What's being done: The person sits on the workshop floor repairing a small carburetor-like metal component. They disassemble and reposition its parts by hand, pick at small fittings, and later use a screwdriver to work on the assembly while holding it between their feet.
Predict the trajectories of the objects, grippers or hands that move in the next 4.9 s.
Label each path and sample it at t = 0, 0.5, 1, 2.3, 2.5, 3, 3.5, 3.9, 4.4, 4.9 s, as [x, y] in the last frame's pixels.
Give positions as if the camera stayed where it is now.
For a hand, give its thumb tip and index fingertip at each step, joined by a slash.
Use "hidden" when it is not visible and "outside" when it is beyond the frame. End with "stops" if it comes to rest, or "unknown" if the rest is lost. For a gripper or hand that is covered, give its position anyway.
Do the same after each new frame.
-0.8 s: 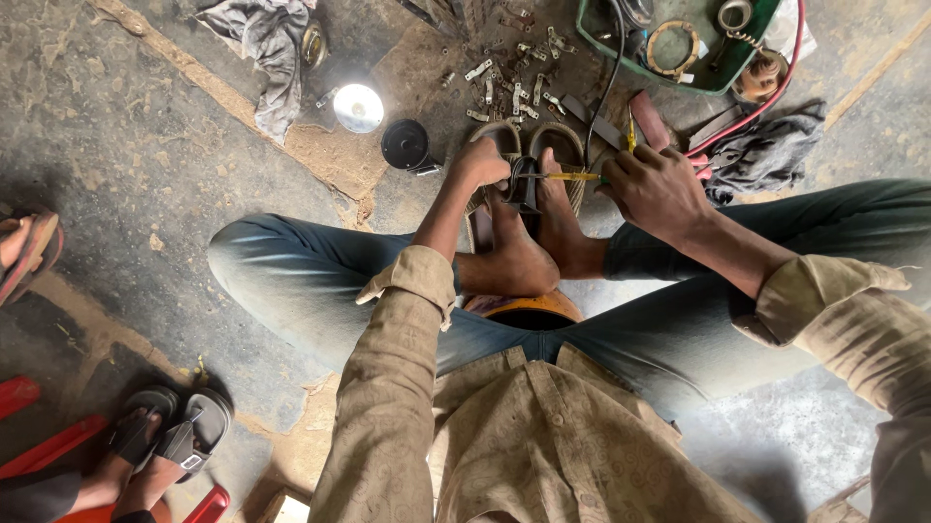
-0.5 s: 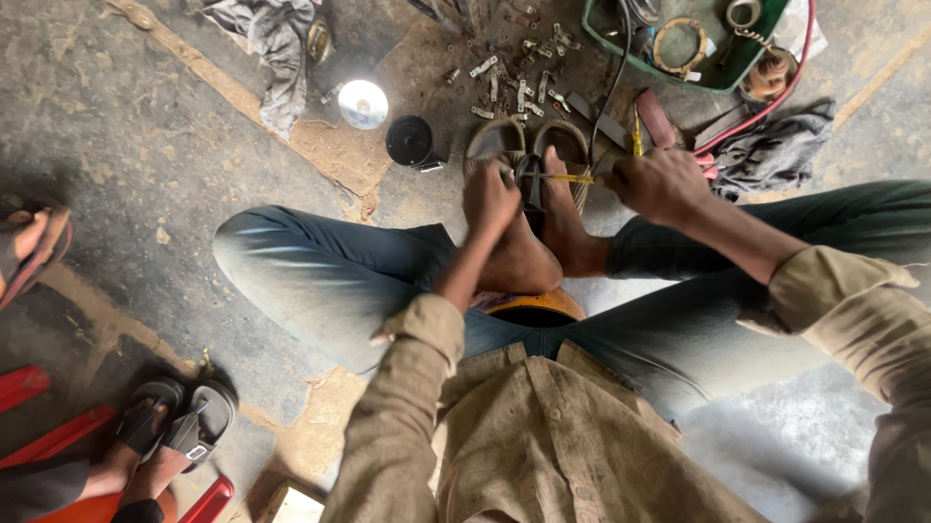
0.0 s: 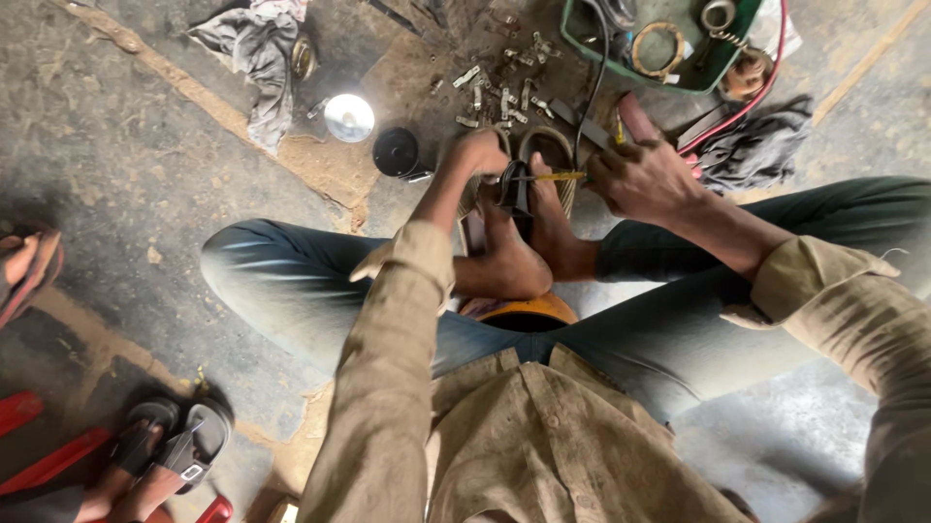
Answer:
right hand: [585, 179]/[601, 170] [585, 157]/[591, 142] [570, 174]/[583, 165] [595, 166]/[591, 148] [580, 168]/[585, 156] [578, 179]/[574, 150] [577, 172]/[583, 146] [580, 169]/[573, 143] [580, 172]/[577, 149] [572, 183]/[574, 172]

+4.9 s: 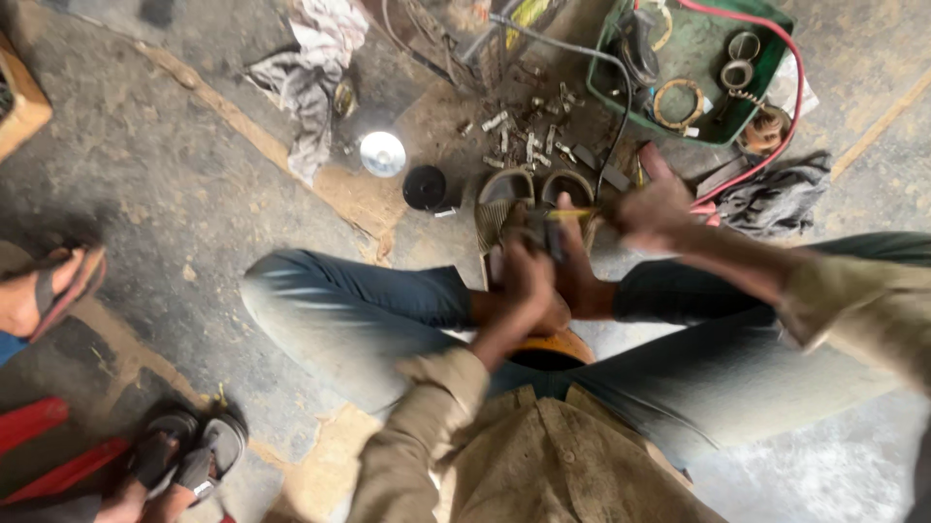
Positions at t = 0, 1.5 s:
yellow screwdriver with green handle: [585, 214] [599, 230]
right hand: [595, 227]/[597, 216] [624, 242]/[614, 221]

